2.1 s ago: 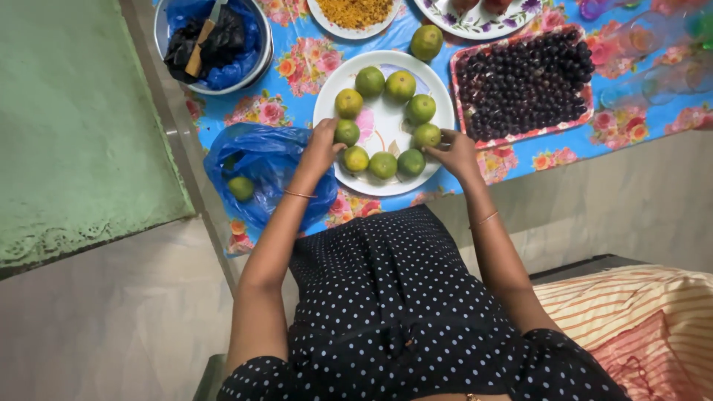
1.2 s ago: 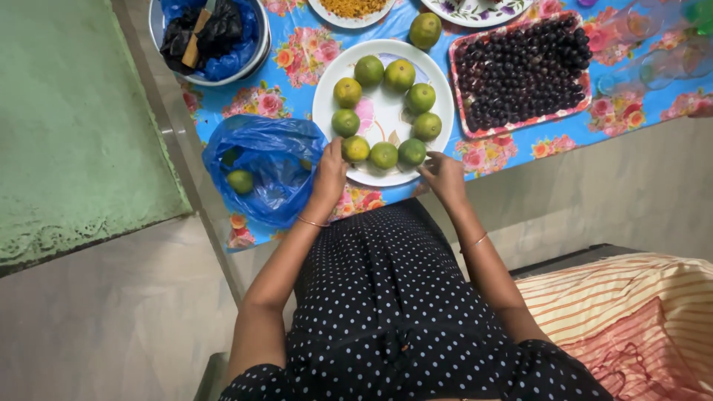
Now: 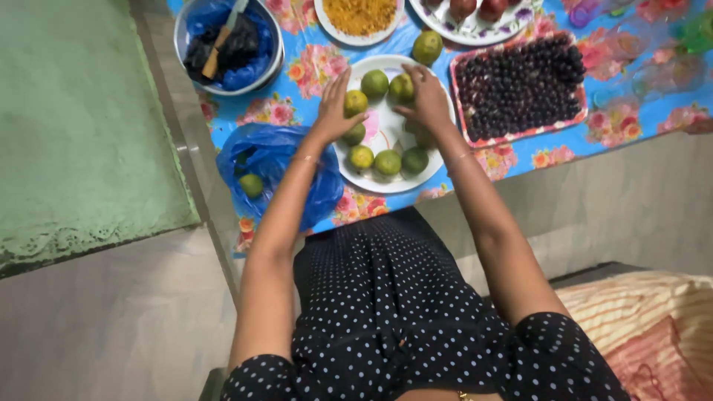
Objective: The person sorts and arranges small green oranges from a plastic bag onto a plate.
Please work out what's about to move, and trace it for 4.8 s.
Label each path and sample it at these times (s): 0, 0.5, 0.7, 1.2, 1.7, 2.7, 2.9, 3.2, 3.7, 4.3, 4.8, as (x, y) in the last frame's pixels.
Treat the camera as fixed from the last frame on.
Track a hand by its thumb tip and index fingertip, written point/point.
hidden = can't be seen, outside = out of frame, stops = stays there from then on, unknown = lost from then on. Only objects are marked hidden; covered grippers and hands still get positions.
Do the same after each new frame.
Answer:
blue plastic bag: (273, 175) (273, 175) (273, 175) (273, 175) (283, 175) (268, 177) (238, 177) stops
green orange: (374, 84) (382, 78) (380, 81) (353, 95) stops
yellow-green orange: (401, 88) (403, 84) (401, 87) (383, 98) stops
green orange with yellow top: hidden hidden hidden hidden hidden (315, 142) (323, 148) (334, 149) (367, 138) (355, 128) (362, 122)
left hand: (365, 118)/(346, 69) (381, 98)/(385, 66) (381, 100)/(383, 62) (373, 78)/(380, 72) (300, 147)/(301, 149) (298, 148)/(300, 139) (304, 148)/(313, 144) (353, 166)/(333, 132) (366, 162)/(356, 124) (333, 106)/(328, 89) (334, 105)/(335, 95)
right hand: (395, 109)/(405, 65) (398, 105)/(395, 74) (397, 107)/(395, 70) (434, 92)/(444, 75) (371, 151)/(362, 147) (318, 154)/(318, 123) (342, 144)/(334, 128) (365, 149)/(337, 133) (368, 148)/(373, 121) (357, 142)/(364, 111) (358, 142)/(374, 106)

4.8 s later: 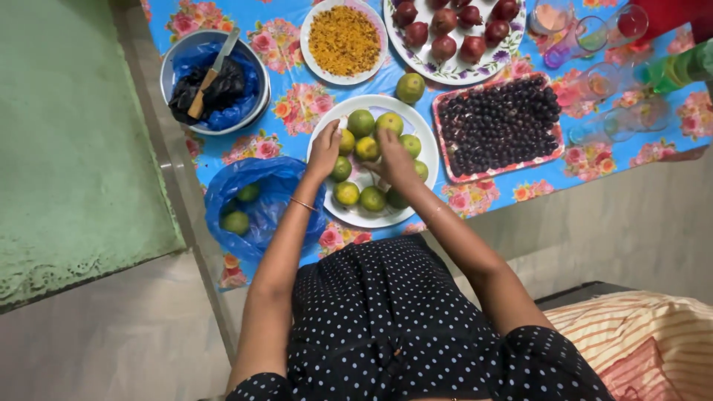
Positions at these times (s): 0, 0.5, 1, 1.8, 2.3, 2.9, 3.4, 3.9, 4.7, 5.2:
blue plastic bag: (261, 204) (261, 204) (261, 204) (261, 204) (261, 225) (278, 208) (263, 209) (263, 209) (263, 209) (273, 196)
olive-green orange: (410, 88) (405, 85) (393, 154) (384, 164) (390, 169) stops
bright green orange: (247, 192) (247, 192) (247, 192) (247, 192) (247, 192) (319, 214) (336, 212) (353, 199) (351, 201) (329, 196)
light green orange: (235, 223) (235, 223) (235, 223) (235, 223) hidden hidden (279, 224) (310, 210) (260, 194) (256, 203)
left hand: (337, 130)/(338, 120) (340, 145)/(342, 128) (360, 154)/(356, 124) (340, 153)/(345, 128) (248, 203)/(239, 180) (265, 222)/(264, 206) (283, 239)/(274, 206) (307, 212)/(313, 190) (261, 183)/(258, 169) (249, 211)/(248, 193)
right hand: (362, 165)/(377, 131) (406, 103)/(408, 69) (392, 172)/(398, 143) (393, 177)/(389, 148) (286, 193)/(261, 177) (332, 229)/(317, 199) (354, 191)/(328, 193) (368, 203)/(354, 182) (355, 186)/(346, 184) (324, 199)/(329, 197)

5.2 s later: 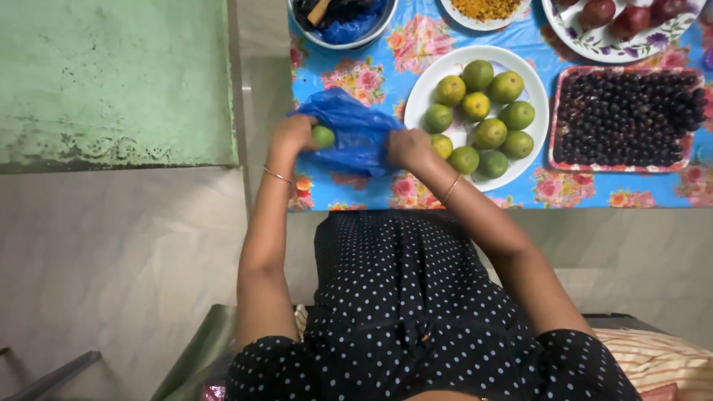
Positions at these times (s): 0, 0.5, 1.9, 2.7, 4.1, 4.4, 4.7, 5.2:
bright green orange: (408, 149) (386, 141) (352, 159) (384, 139) stops
light green orange: (321, 137) (344, 147) (328, 174) hidden (337, 179) (345, 179) (392, 180) (404, 184)
green orange: hidden hidden hidden (352, 152) (362, 153) (377, 156) (435, 157) (458, 132)
brownish-yellow orange: (383, 147) (383, 147) (383, 147) (371, 174) hidden hidden (380, 165) (380, 165)
left hand: (312, 143)/(315, 125) (347, 162)/(338, 134) (320, 144)/(340, 155) (355, 167)/(338, 135) (344, 151)/(358, 150) (354, 150)/(369, 164) (407, 150)/(418, 163) (422, 167)/(418, 133)
right hand: (391, 152)/(395, 152) (376, 152)/(376, 126) (370, 171)/(348, 138) (375, 178)/(364, 166) (383, 173)/(372, 155) (380, 181)/(378, 143) (413, 180)/(423, 138) (445, 155)/(457, 117)

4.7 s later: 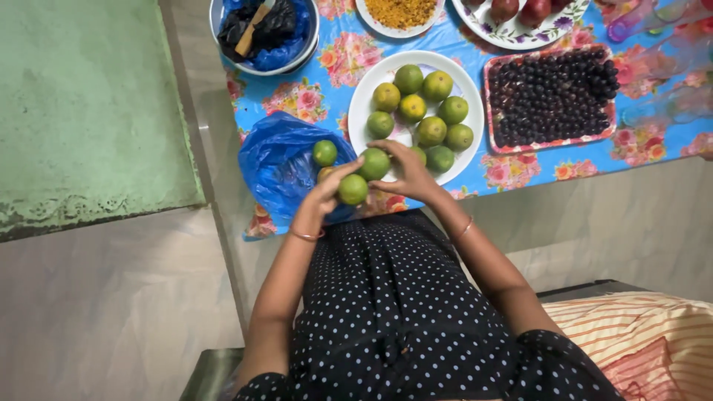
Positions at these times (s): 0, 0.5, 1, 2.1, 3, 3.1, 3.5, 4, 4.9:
bright green orange: (324, 153) (324, 153) (324, 153) (324, 153) (324, 153) (324, 153) (324, 153) (324, 153) (450, 150)
light green orange: (352, 189) (366, 190) (369, 191) (355, 103) (370, 87) (364, 87) (340, 112) (302, 183) (379, 158)
green orange: (373, 164) (397, 134) (390, 136) (408, 134) stops
left hand: (361, 158)/(375, 168) (381, 171)/(371, 139) (382, 173)/(376, 142) (371, 91)/(374, 41) (388, 76)/(394, 60) (382, 74)/(389, 59) (337, 90)/(349, 94) (307, 183)/(298, 168) (388, 175)/(381, 144)
right hand: (371, 186)/(371, 144) (399, 155)/(402, 117) (393, 151)/(389, 123) (436, 110)/(449, 77) (447, 129)/(472, 88) (441, 161)/(478, 112) (428, 188)/(480, 131) (359, 170)/(349, 159) (422, 167)/(432, 132)

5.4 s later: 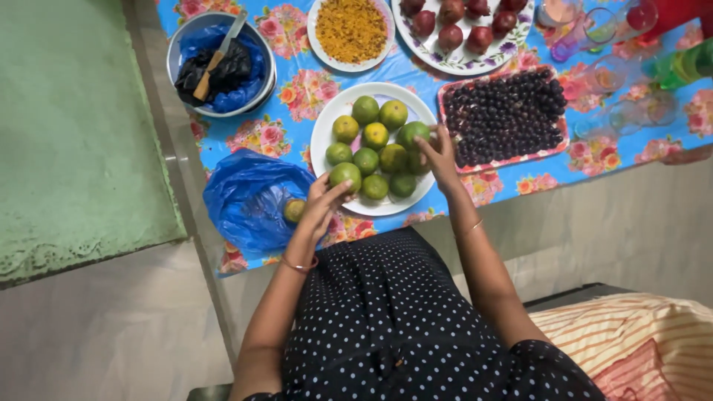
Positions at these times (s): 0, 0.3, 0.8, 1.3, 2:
bright green orange: (416, 136) (395, 132) (392, 129) stops
light green orange: (345, 177) (339, 170) (355, 143) (366, 131) (369, 134)
left hand: (348, 183)/(348, 170) (348, 178)/(338, 162) (365, 156)/(351, 129) (372, 146)/(361, 116) (372, 152)/(366, 116)
right hand: (416, 142)/(425, 132) (393, 149)/(396, 117) (390, 145)/(398, 114) stops

